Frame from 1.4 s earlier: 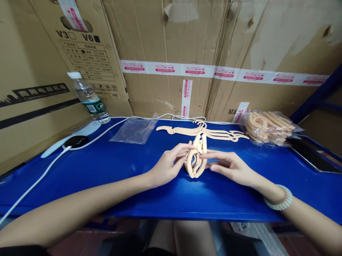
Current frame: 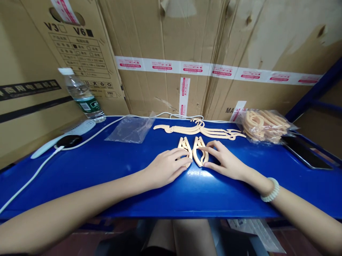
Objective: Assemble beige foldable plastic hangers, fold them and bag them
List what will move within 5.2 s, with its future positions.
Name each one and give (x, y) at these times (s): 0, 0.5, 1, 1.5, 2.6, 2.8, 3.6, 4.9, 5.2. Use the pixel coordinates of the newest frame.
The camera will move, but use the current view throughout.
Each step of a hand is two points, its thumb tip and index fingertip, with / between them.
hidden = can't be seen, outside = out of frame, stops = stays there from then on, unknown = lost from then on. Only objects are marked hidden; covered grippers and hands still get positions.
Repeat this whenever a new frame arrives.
beige foldable plastic hanger: (200, 129) (200, 129) (200, 129) (200, 129) (200, 129) (200, 129) (200, 129) (205, 128) (215, 116)
left hand: (187, 166)/(193, 162) (179, 151)/(178, 153) (169, 151)/(170, 150) (169, 155)/(175, 153) (170, 149)/(167, 150) (172, 149)/(165, 150) (173, 145)/(166, 150) (168, 136)/(173, 136) (169, 136)/(170, 133)
right hand: (204, 165)/(198, 149) (210, 156)/(204, 146) (210, 161)/(203, 153) (209, 166)/(198, 156) (228, 145)/(225, 141) (231, 143)/(228, 140) (229, 141)/(225, 134) (227, 140)/(229, 141) (233, 134)/(233, 132)

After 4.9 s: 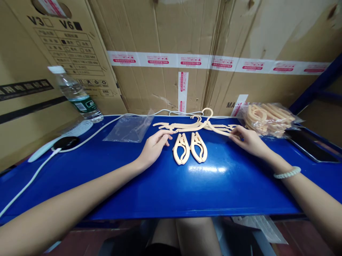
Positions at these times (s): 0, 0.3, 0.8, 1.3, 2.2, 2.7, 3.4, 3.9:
beige foldable plastic hanger: (206, 124) (217, 111) (202, 124) (194, 128) (194, 126) (200, 157) (198, 142) (198, 141)
left hand: (168, 134)/(173, 134) (169, 134)/(170, 131) (178, 142)/(173, 123) (178, 143)/(181, 136) (178, 142)/(175, 133) (188, 149)/(180, 136) (187, 152)/(189, 143) (190, 160)/(196, 142)
right hand: (229, 136)/(231, 137) (235, 130)/(235, 127) (229, 138)/(226, 136) (225, 140)/(221, 137) (229, 136)/(225, 129) (226, 135)/(227, 130) (212, 159)/(202, 143) (213, 162)/(202, 146)

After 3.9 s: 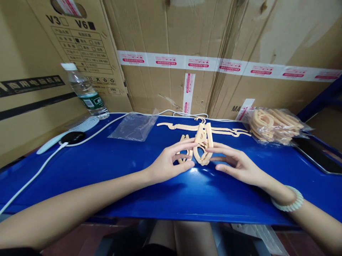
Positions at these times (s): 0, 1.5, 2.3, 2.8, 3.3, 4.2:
beige foldable plastic hanger: (185, 149) (185, 146) (181, 147) (179, 144) (180, 144) (179, 147)
beige foldable plastic hanger: (203, 144) (208, 147) (214, 152) (211, 149) stops
left hand: (194, 163)/(200, 144) (195, 177)/(206, 144) (196, 192)/(205, 163) (192, 175)/(198, 155) (182, 158)/(187, 155) (173, 140)/(175, 140)
right hand: (217, 166)/(207, 149) (220, 159)/(207, 155) (220, 156)/(212, 149) (217, 161)/(209, 147) (216, 161)/(205, 152) (229, 144)/(224, 133)

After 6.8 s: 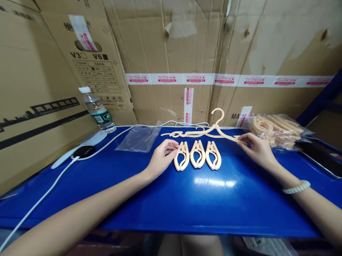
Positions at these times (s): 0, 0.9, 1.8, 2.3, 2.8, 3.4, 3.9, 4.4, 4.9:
beige foldable plastic hanger: (215, 127) (203, 135) (198, 138) (197, 137) (203, 153) (199, 167) (203, 163) (207, 163) (230, 157)
left hand: (179, 150)/(178, 146) (184, 156)/(180, 136) (181, 155)/(185, 149) (181, 153)/(184, 149) (182, 149)/(176, 140) (193, 159)/(188, 154) (195, 166)/(195, 163) (194, 175)/(205, 157) (194, 180)/(201, 163)
right hand: (238, 142)/(239, 141) (234, 149)/(228, 146) (238, 151)/(227, 146) (232, 150)/(228, 141) (237, 144)/(234, 138) (216, 173)/(206, 168) (216, 172)/(205, 161) (220, 172)/(208, 158) (234, 168)/(224, 148)

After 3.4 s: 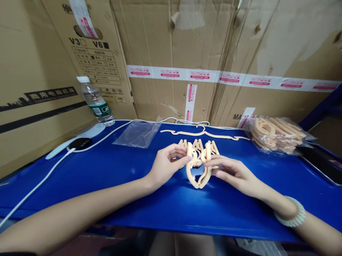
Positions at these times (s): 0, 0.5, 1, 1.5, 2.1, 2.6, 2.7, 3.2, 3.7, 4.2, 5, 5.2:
beige foldable plastic hanger: (182, 147) (182, 147) (182, 147) (181, 150) (175, 150) stops
beige foldable plastic hanger: (197, 149) (197, 149) (197, 149) (197, 154) (190, 150) stops
beige foldable plastic hanger: (214, 151) (214, 151) (214, 151) (214, 151) (205, 152) stops
beige foldable plastic hanger: (199, 166) (203, 163) (207, 163) (230, 158) (220, 154) stops
left hand: (193, 158)/(187, 153) (194, 165)/(194, 162) (192, 174)/(205, 156) (192, 180)/(201, 162) (195, 186)/(198, 159) (177, 163)/(186, 153) (178, 162)/(186, 153) (176, 148)/(178, 144) (174, 148)/(176, 143) stops
right hand: (215, 173)/(205, 168) (215, 173)/(205, 160) (220, 173)/(207, 158) (233, 170)/(224, 149) (223, 168)/(216, 149) (225, 170)/(218, 148) (225, 169)/(218, 149) (228, 159)/(221, 148) (229, 157)/(222, 150) stops

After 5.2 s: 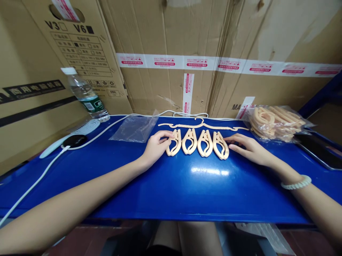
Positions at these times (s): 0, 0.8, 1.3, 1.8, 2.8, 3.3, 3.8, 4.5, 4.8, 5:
beige foldable plastic hanger: (203, 124) (203, 124) (203, 124) (209, 125) (211, 115) (198, 129) (196, 127) (203, 161) (199, 159) (198, 156)
left hand: (172, 139)/(174, 138) (172, 139)/(174, 138) (173, 140)/(175, 139) (173, 139)/(174, 138) (175, 130)/(169, 122) (185, 145)/(183, 136) (179, 138)/(173, 132) (191, 151)/(187, 142) (192, 151)/(187, 144) (190, 150)/(183, 147)
right hand: (229, 146)/(222, 141) (230, 143)/(224, 139) (227, 135)/(223, 127) (229, 134)/(231, 135) (238, 133)/(241, 134) (231, 140)/(226, 135) (233, 139)/(225, 133) (223, 144)/(227, 137) (213, 161)/(206, 157) (213, 166)/(200, 154)

